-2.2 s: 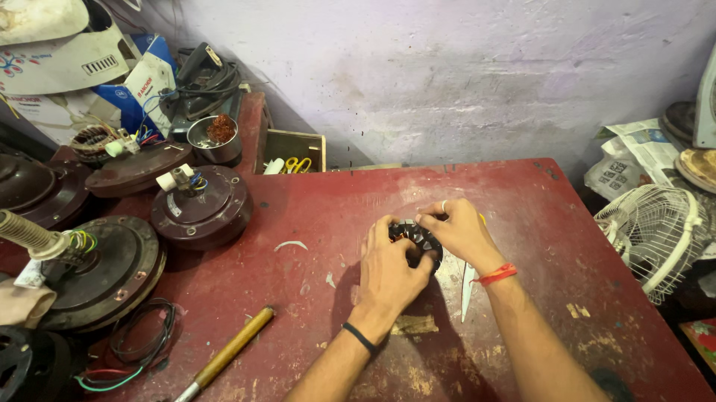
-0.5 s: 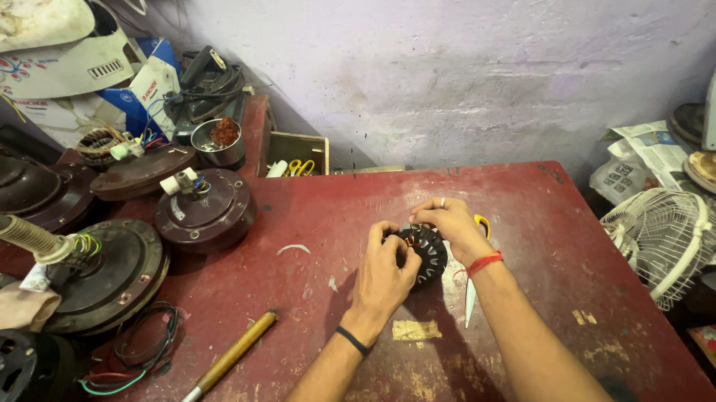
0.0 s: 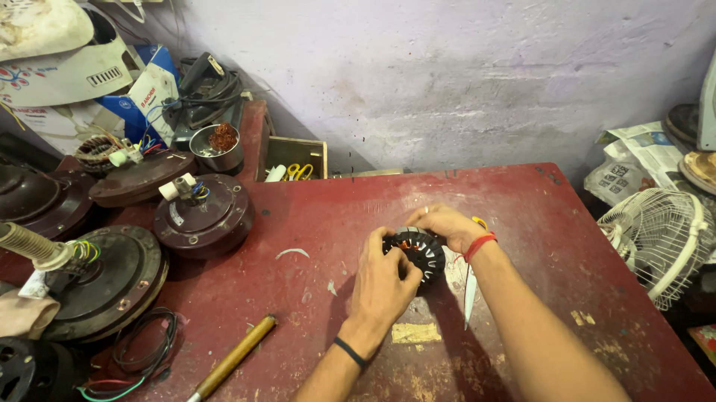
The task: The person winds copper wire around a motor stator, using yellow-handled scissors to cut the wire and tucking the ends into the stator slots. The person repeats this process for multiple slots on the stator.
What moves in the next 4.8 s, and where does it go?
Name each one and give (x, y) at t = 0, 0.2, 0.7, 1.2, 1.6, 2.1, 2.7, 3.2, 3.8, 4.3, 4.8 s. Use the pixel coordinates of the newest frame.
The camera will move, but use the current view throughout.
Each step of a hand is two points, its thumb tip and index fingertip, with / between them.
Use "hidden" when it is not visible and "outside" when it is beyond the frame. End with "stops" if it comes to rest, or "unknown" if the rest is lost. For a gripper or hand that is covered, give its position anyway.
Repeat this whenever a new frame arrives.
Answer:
black motor stator: (415, 256) (413, 257) (407, 264) (405, 261) (402, 262) (405, 260) (409, 256) (408, 258) (404, 259) (401, 263) (408, 262)
thin copper wire: (405, 246) (403, 246) (392, 255) (388, 262) (387, 260) (401, 248) (397, 265) (392, 274) hidden hidden (398, 251)
left hand: (409, 268)/(401, 268) (403, 274)/(395, 276) (392, 288)/(397, 270) (386, 300)/(392, 297) (391, 303)/(399, 300) (401, 247)/(399, 224) (404, 245)/(401, 230) (407, 243)/(399, 230) (402, 244)/(397, 232) (399, 242)/(398, 232) (407, 254)/(398, 232)
right hand: (414, 229)/(405, 225) (417, 239)/(410, 234) (420, 228)/(411, 227) (418, 260)/(418, 229) (414, 255)/(413, 227) (414, 249)/(412, 222) (402, 276)/(408, 276) (393, 301)/(390, 302) (404, 282)/(398, 270) (396, 262)/(398, 256) (437, 240)/(437, 234)

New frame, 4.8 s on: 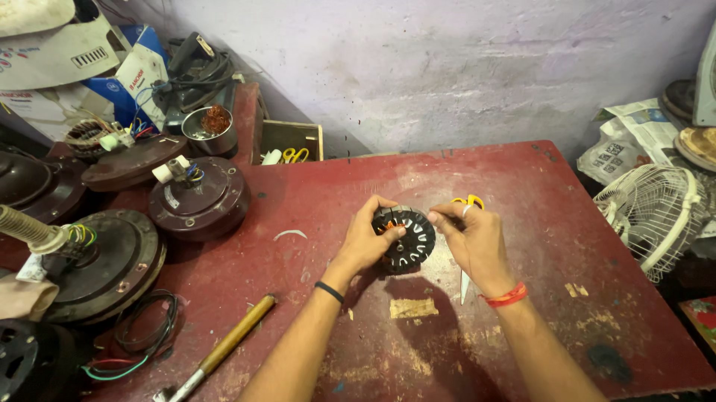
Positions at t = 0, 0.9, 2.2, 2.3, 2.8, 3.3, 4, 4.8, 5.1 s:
yellow-handled scissors: (467, 240) (467, 240) (467, 240) (467, 240) (467, 240) (467, 240) (467, 240) (466, 231) (455, 230)
thin copper wire: (394, 227) hidden (391, 226) (391, 226) (392, 231) (391, 232) (391, 241) hidden hidden
left hand: (402, 231)/(393, 209) (419, 252)/(419, 226) (388, 230)/(390, 213) (385, 229)/(390, 214) (384, 214)/(389, 222) (399, 230)/(396, 204) (387, 221)/(394, 210) (401, 223)/(399, 205) (402, 224)/(400, 204)
right hand: (432, 215)/(432, 210) (413, 213)/(419, 211) (395, 234)/(398, 228) (394, 235)/(396, 228) (395, 247)/(398, 244) (394, 251)/(397, 247) (395, 262)/(395, 258) (451, 265)/(471, 268) (453, 266)/(464, 273)

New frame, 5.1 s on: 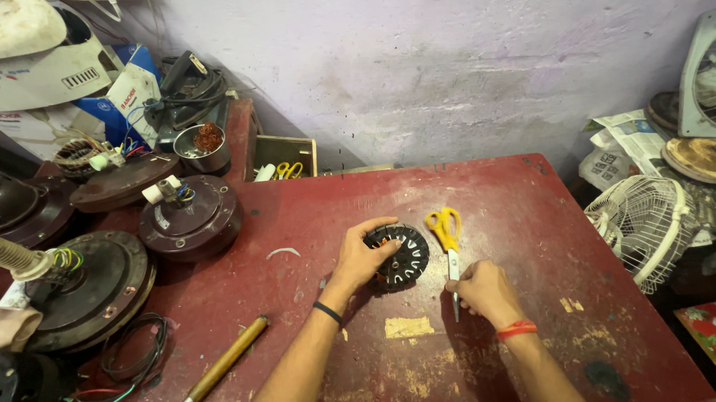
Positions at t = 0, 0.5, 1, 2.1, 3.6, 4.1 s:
black motor stator: (396, 257) (398, 259) (393, 259) (399, 285) (382, 294) (409, 263)
yellow-handled scissors: (451, 252) (489, 215) (456, 223) (506, 234) (468, 226) (479, 235)
left hand: (397, 244)/(396, 223) (391, 244)/(395, 225) (392, 246)/(394, 227) (388, 291)/(388, 270) (365, 293)/(367, 269) (398, 256)/(399, 235)
right hand: (450, 285)/(461, 292) (455, 243)/(451, 243) (409, 236)/(411, 231) (448, 250)/(439, 252) (429, 246)/(426, 247) (477, 262)/(482, 262)

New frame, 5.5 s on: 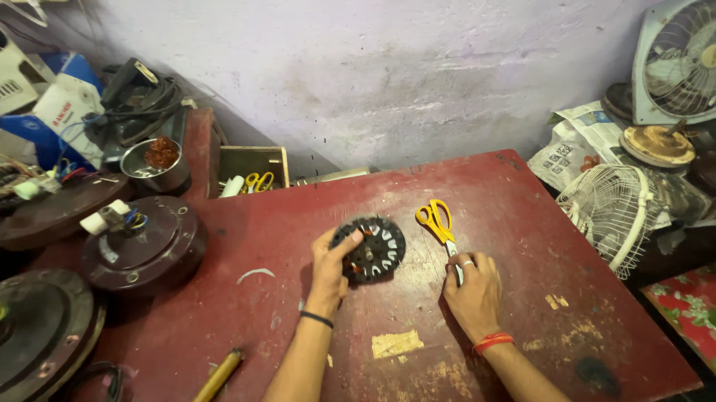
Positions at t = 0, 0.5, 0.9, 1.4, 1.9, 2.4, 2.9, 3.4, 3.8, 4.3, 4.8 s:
black motor stator: (369, 250) (358, 228) (355, 226) (352, 217) (347, 222) (354, 225) (359, 221) (359, 220) (358, 220) (358, 215) (359, 214)
yellow-handled scissors: (446, 238) (421, 218) (405, 199) stops
thin copper wire: (367, 237) (356, 219) (353, 219) (365, 234) (343, 209) (352, 213) (373, 201) (343, 204) (350, 199) (355, 183) (353, 181)
left hand: (359, 235)/(361, 228) (346, 215)/(353, 206) (340, 213)/(348, 203) (332, 203)/(340, 194) (333, 208)/(340, 199) (335, 211)/(342, 202) (341, 206)/(343, 199) (337, 217)/(349, 207) (340, 220)/(347, 210) (338, 218)/(348, 212) (340, 217)/(352, 208)
right hand: (450, 268)/(452, 262) (437, 259)/(438, 253) (413, 251)/(413, 240) (369, 217)/(347, 201) (364, 226)/(352, 216) (381, 250)/(377, 250) (370, 187)/(364, 182) (352, 206)/(351, 201) (375, 194)/(369, 190) (364, 161)/(363, 160) (369, 152)/(370, 152)

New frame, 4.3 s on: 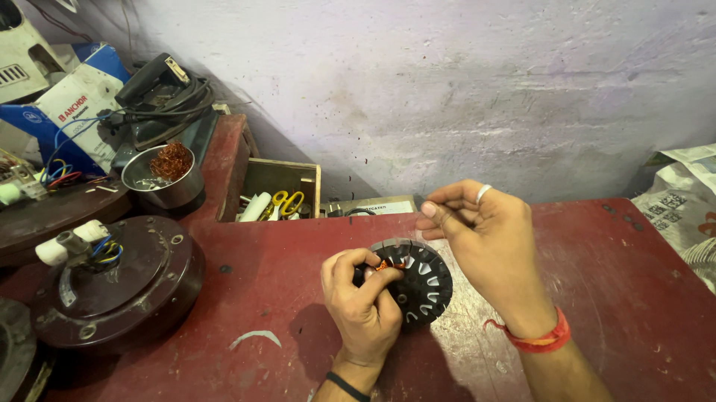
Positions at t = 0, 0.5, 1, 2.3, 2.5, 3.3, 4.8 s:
thin copper wire: (412, 234) (408, 229) (396, 252) (411, 282) (408, 283) (406, 281) (355, 334)
left hand: (380, 281)/(396, 275) (383, 280)/(403, 270) (387, 276)/(407, 259) (380, 274)/(381, 232) (382, 276)/(387, 237) (393, 272)/(401, 234) (366, 253)/(395, 261)
right hand: (429, 204)/(427, 202) (437, 191)/(438, 191) (404, 219)/(403, 212) (398, 253)/(395, 240) (393, 259)/(384, 247) (408, 272)/(398, 259) (410, 326)/(388, 314)

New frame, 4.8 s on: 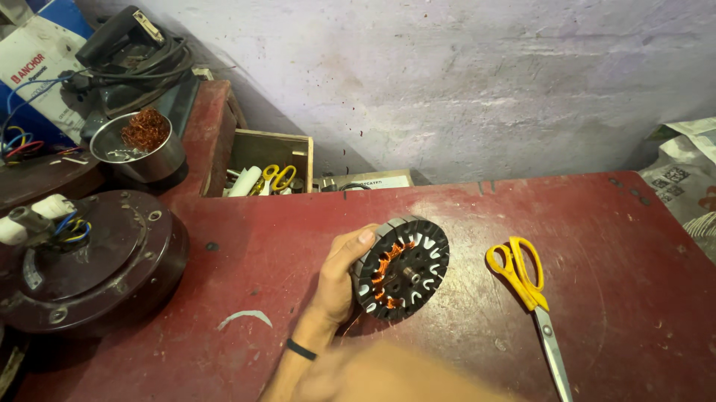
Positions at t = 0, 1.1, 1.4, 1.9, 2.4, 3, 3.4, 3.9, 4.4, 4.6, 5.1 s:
black motor stator: (402, 268) (399, 269) (409, 268) (403, 271) (413, 268) (419, 267) stops
thin copper wire: (356, 318) (403, 251) (378, 298) (402, 274) (409, 247) (446, 249) (437, 247) (421, 251) (420, 265) (417, 276) (408, 265)
left hand: (367, 232)/(397, 241) (391, 239)/(403, 236) (387, 239)/(399, 235) (385, 236)/(388, 228) (386, 255)/(417, 246) (386, 253)/(413, 249) (389, 261)/(420, 251) (402, 269)/(414, 249) (415, 263)/(415, 249) (415, 259)/(411, 249) (406, 279)/(404, 270)
right hand: (415, 310)/(391, 297) (424, 293)/(415, 284) (397, 340)/(382, 331) (436, 286)/(409, 274) (451, 311)/(443, 310) (454, 215)/(444, 205) (440, 215)/(437, 205) (416, 216)/(410, 202) (421, 216)/(403, 216) (428, 212)/(406, 212) (423, 209)/(419, 226)

